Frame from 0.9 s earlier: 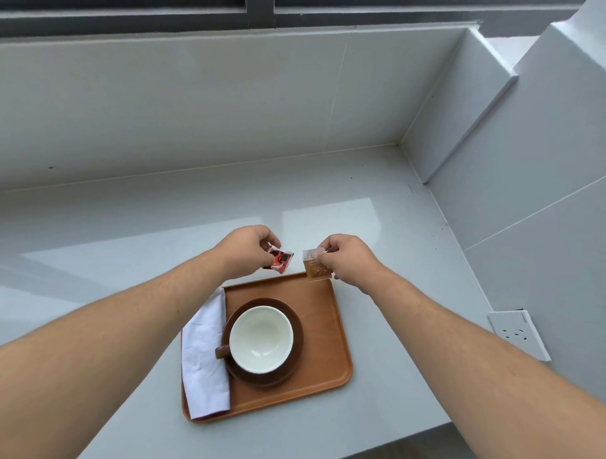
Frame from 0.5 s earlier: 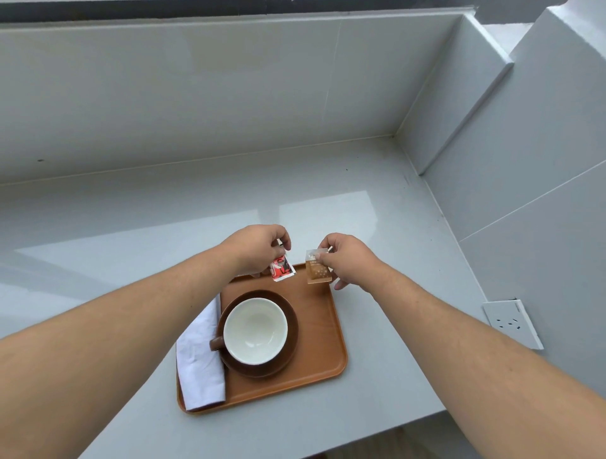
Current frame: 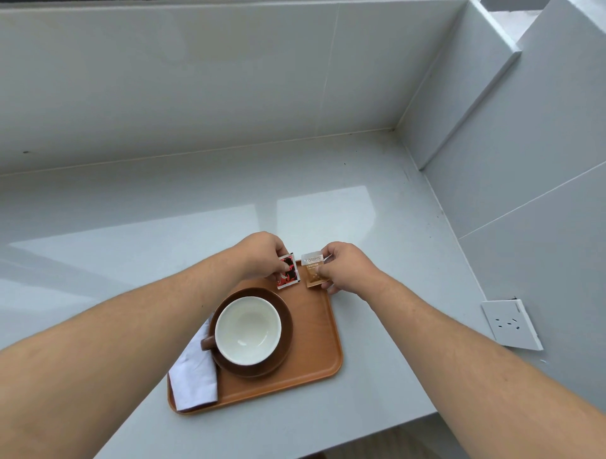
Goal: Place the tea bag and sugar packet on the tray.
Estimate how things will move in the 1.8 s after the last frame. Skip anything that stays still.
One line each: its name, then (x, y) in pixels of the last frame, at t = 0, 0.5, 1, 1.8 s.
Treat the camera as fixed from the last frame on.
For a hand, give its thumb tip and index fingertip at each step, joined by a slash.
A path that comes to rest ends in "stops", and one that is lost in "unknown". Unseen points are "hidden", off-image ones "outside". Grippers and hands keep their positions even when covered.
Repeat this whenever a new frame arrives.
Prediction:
clear brown sugar packet: (313, 270) (308, 275) (305, 277) (302, 278)
left hand: (285, 268)/(284, 265) (289, 274)/(278, 267) (286, 273)/(274, 262) (288, 285)/(275, 276)
right hand: (322, 271)/(319, 264) (314, 277)/(319, 274) (315, 274)/(319, 265) (302, 284)/(311, 278)

